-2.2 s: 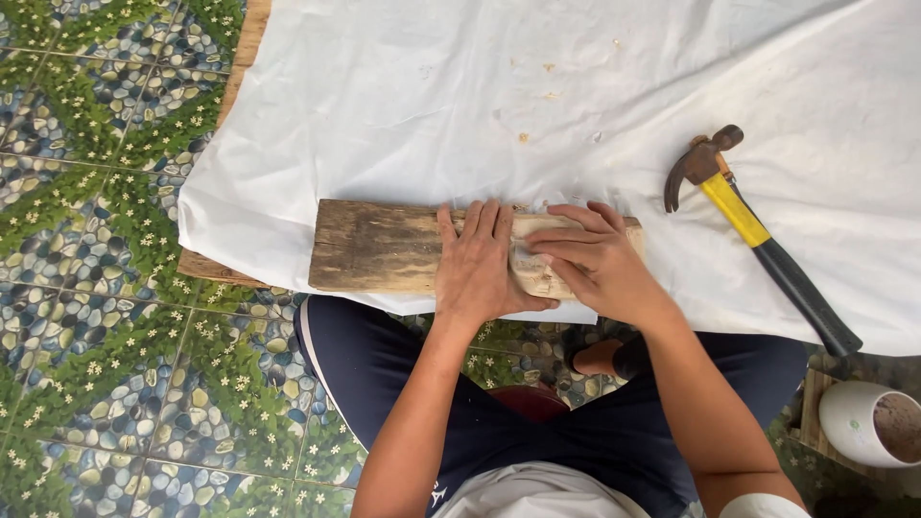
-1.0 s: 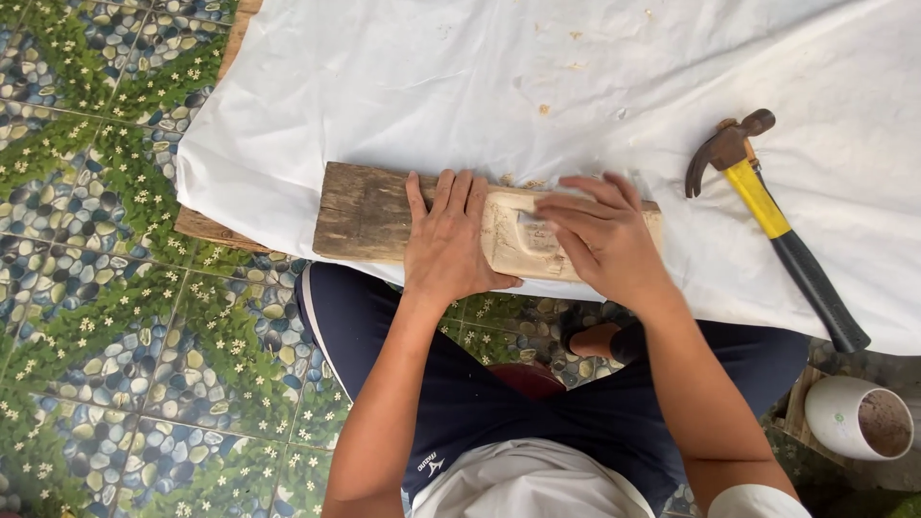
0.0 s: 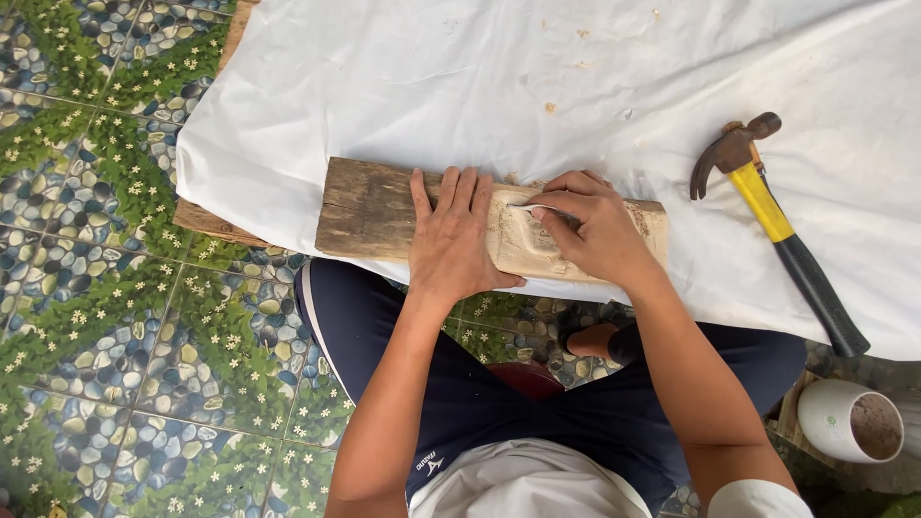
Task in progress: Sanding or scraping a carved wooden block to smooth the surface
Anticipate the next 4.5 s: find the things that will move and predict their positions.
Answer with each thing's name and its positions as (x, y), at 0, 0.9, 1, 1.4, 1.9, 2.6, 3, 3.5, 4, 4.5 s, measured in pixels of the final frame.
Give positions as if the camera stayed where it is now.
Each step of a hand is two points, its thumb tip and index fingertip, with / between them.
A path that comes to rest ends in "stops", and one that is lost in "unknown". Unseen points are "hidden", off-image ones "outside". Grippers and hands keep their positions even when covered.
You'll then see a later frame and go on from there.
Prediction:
folded white sandpaper: (535, 209) (536, 206) (546, 207) (537, 205) (557, 206) (578, 210) (586, 210) (603, 212) (623, 219) (638, 224)
right hand: (541, 213)/(532, 210) (534, 213)/(525, 209) (549, 213)/(540, 207) (540, 212)/(530, 206) (563, 212)/(557, 205) (583, 215)/(574, 211) (594, 214)/(585, 211) (608, 218)/(599, 213) (636, 227)/(628, 221) (644, 235)/(644, 225)

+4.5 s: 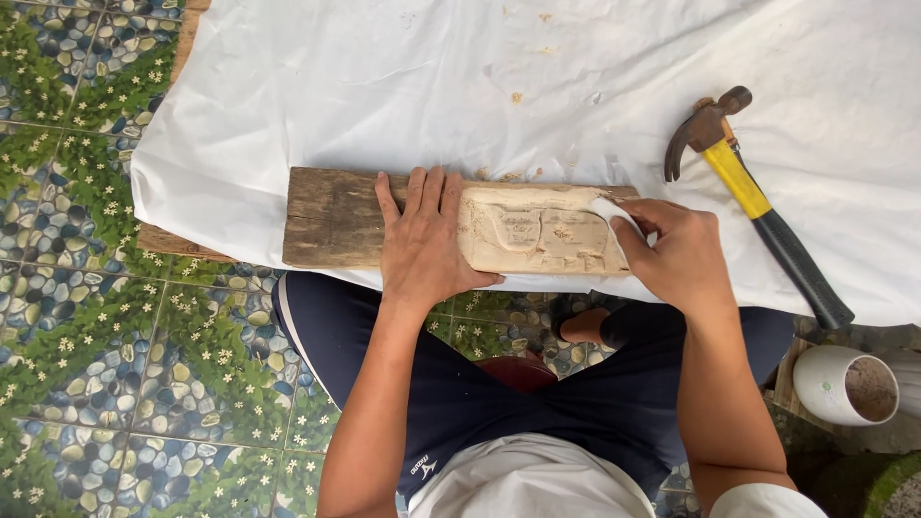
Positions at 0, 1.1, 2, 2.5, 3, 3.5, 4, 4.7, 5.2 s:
folded white sandpaper: (612, 213) (617, 233) (609, 216) (613, 225) (604, 213) (613, 217) (611, 222) (611, 266) (571, 283)
right hand: (619, 224)/(617, 213) (623, 233)/(621, 231) (615, 221)/(614, 215) (614, 223)/(614, 216) (610, 218)/(607, 208) (614, 226)/(616, 223) (617, 228)/(619, 228) (612, 266)/(610, 260) (561, 275)/(561, 271)

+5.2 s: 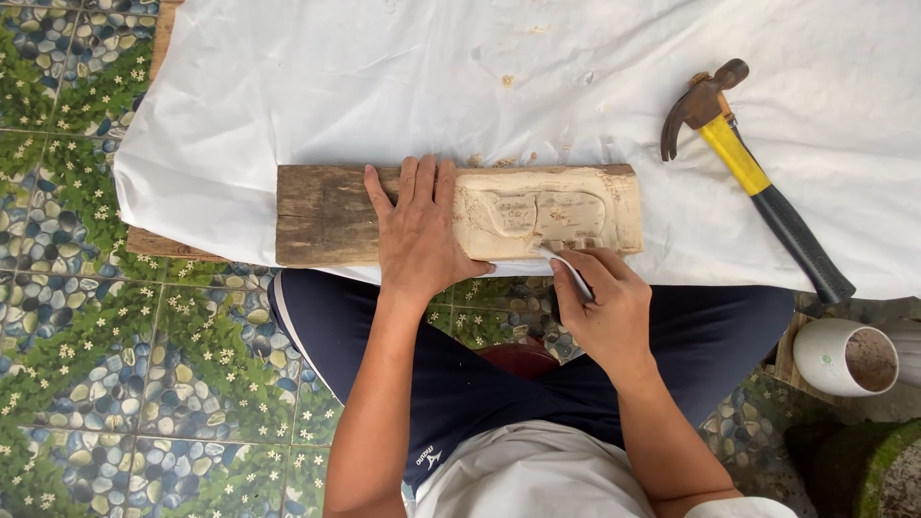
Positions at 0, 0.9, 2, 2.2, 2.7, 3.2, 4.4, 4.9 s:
folded white sandpaper: (567, 269) (578, 298) (580, 262) (582, 257) (580, 247) (576, 236) (578, 203) (574, 207)
right hand: (557, 261)/(557, 257) (567, 297)/(567, 293) (574, 256)/(581, 235) (576, 252)/(590, 244) (578, 250)/(592, 258) (575, 232)/(584, 236) (579, 234)/(594, 232) (576, 234)/(592, 235)

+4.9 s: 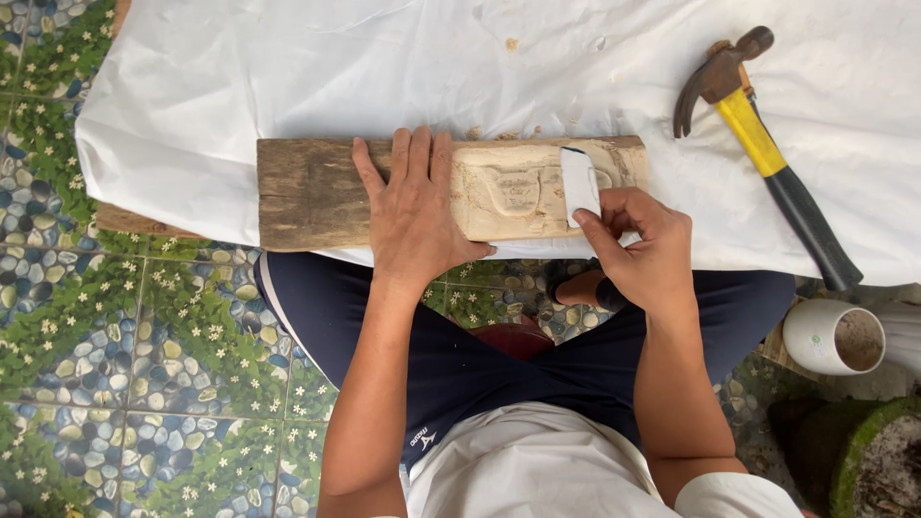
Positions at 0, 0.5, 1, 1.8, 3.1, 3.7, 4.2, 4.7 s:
folded white sandpaper: (580, 186) (583, 185) (583, 198) (598, 192) (582, 194) (604, 176) (615, 200) (663, 168)
left hand: (477, 256)/(443, 137) (502, 252)/(446, 139) stops
right hand: (581, 215)/(598, 215) (582, 217)/(603, 215) (579, 218)/(598, 218) (583, 204)/(609, 231) (581, 210)/(602, 223) (594, 197)/(617, 220) (601, 221)/(626, 238) (628, 204)/(650, 218)

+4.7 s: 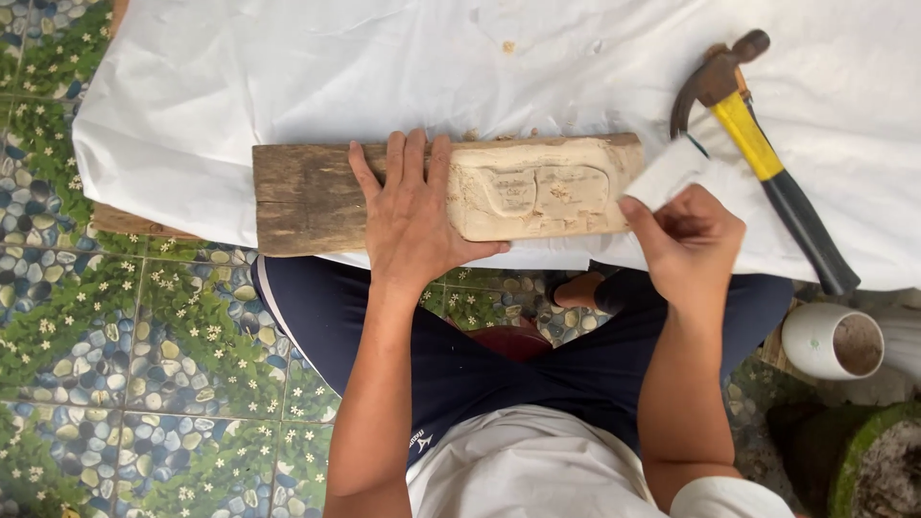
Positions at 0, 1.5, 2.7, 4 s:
folded white sandpaper: (663, 173) (606, 246) (661, 194) (647, 197)
left hand: (502, 254)/(443, 142) (504, 254)/(449, 142) (558, 253)/(515, 140) (557, 242)/(512, 138)
right hand: (628, 208)/(650, 222) (630, 235)/(619, 213) (622, 214)/(634, 242) (621, 201)/(647, 243)

